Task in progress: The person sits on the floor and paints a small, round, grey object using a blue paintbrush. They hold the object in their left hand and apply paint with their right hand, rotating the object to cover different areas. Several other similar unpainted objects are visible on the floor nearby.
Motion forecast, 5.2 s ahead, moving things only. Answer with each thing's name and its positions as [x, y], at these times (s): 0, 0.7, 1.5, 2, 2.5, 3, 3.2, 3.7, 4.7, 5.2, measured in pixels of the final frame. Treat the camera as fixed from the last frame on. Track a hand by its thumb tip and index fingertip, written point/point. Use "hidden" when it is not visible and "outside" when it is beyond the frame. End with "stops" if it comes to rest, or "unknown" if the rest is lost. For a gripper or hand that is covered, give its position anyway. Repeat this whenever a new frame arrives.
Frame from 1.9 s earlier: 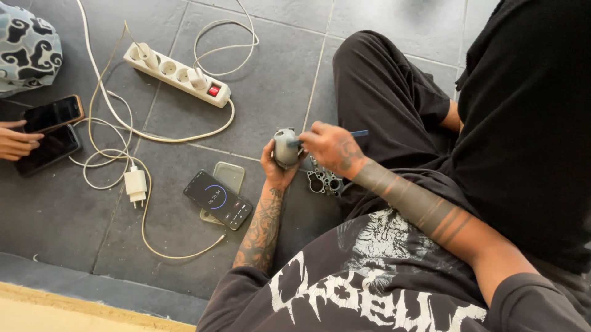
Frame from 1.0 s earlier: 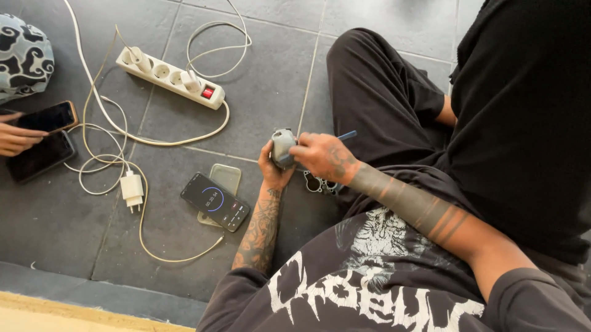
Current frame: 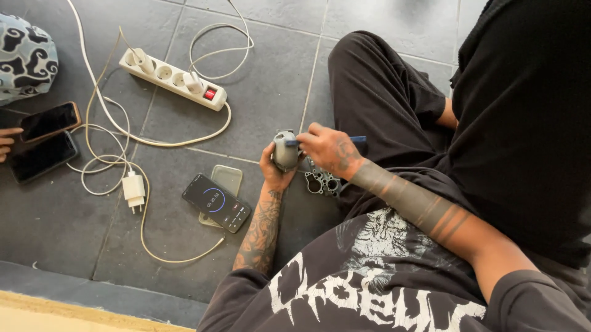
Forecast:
rounded grey metal part: [284, 149] [286, 151] [284, 152] [284, 154] [284, 152] [293, 157] [298, 161] [298, 163] [295, 156] [294, 156]
blue brush: [325, 141] [321, 152] [324, 143] [322, 144] [329, 143] [336, 137] [338, 134] [329, 130] [332, 126] [329, 133]
left hand: [270, 141]/[289, 136] [273, 144]/[289, 138] [271, 142]/[291, 137] [271, 144]/[290, 140] [271, 145]/[289, 140] [280, 147]/[299, 142] [291, 155]/[304, 146] [288, 152]/[300, 146] [287, 152]/[296, 146] [287, 153]/[295, 148]
right hand: [301, 149]/[301, 143] [295, 156]/[296, 154] [298, 145]/[298, 142] [296, 145]/[297, 143] [303, 141]/[305, 138] [309, 137]/[311, 135] [309, 144]/[315, 143] [305, 151]/[312, 147] [310, 143]/[316, 141] [306, 150]/[313, 146]

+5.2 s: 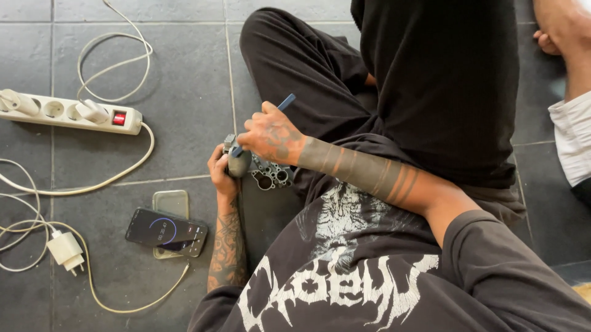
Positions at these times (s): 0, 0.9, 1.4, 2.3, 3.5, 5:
blue brush: [263, 124] [268, 130] [266, 135] [267, 136] [270, 131] [266, 136]

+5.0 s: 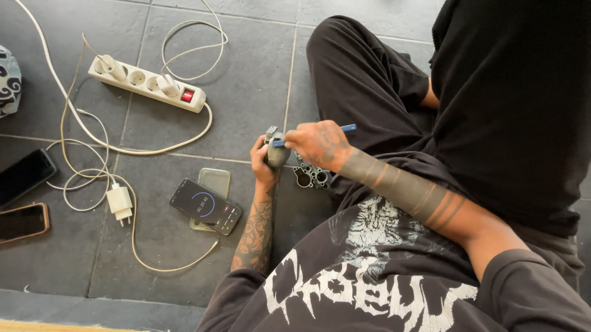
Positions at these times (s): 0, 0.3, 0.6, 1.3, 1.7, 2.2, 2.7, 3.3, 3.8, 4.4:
blue brush: [314, 136] [314, 133] [318, 128] [314, 131] [320, 124] [316, 126] [314, 119] stops
right hand: [286, 144]/[292, 141] [288, 142]/[293, 140] [290, 139]/[294, 136] [286, 140]/[291, 138] [292, 134]/[296, 131] [287, 137]/[296, 136] [287, 137]/[296, 133] [292, 137]/[299, 132] [292, 137]/[297, 132] [293, 132]/[297, 129]

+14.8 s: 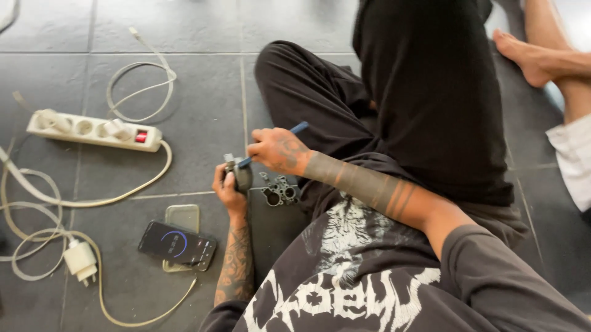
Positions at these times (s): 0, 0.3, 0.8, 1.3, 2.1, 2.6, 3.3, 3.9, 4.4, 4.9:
blue brush: [272, 145] [270, 141] [275, 154] [272, 139] [285, 144] [280, 129] [270, 155] [265, 156] [275, 141] [278, 140]
left hand: [230, 173]/[234, 167] [229, 172]/[234, 165] [228, 171]/[234, 164] [234, 172]/[240, 163] [240, 173]/[245, 168] [239, 172]/[246, 166] [236, 169]/[244, 165] [231, 173]/[239, 169] [238, 170]/[246, 165] [241, 169]/[250, 162]
right hand: [253, 161]/[256, 157] [250, 157]/[254, 155] [250, 162]/[256, 161] [251, 157]/[260, 158] [260, 161]/[260, 158] [256, 147]/[261, 150] [250, 161]/[248, 158] [248, 164]/[246, 161] [258, 161]/[257, 157] [265, 162]/[263, 158]

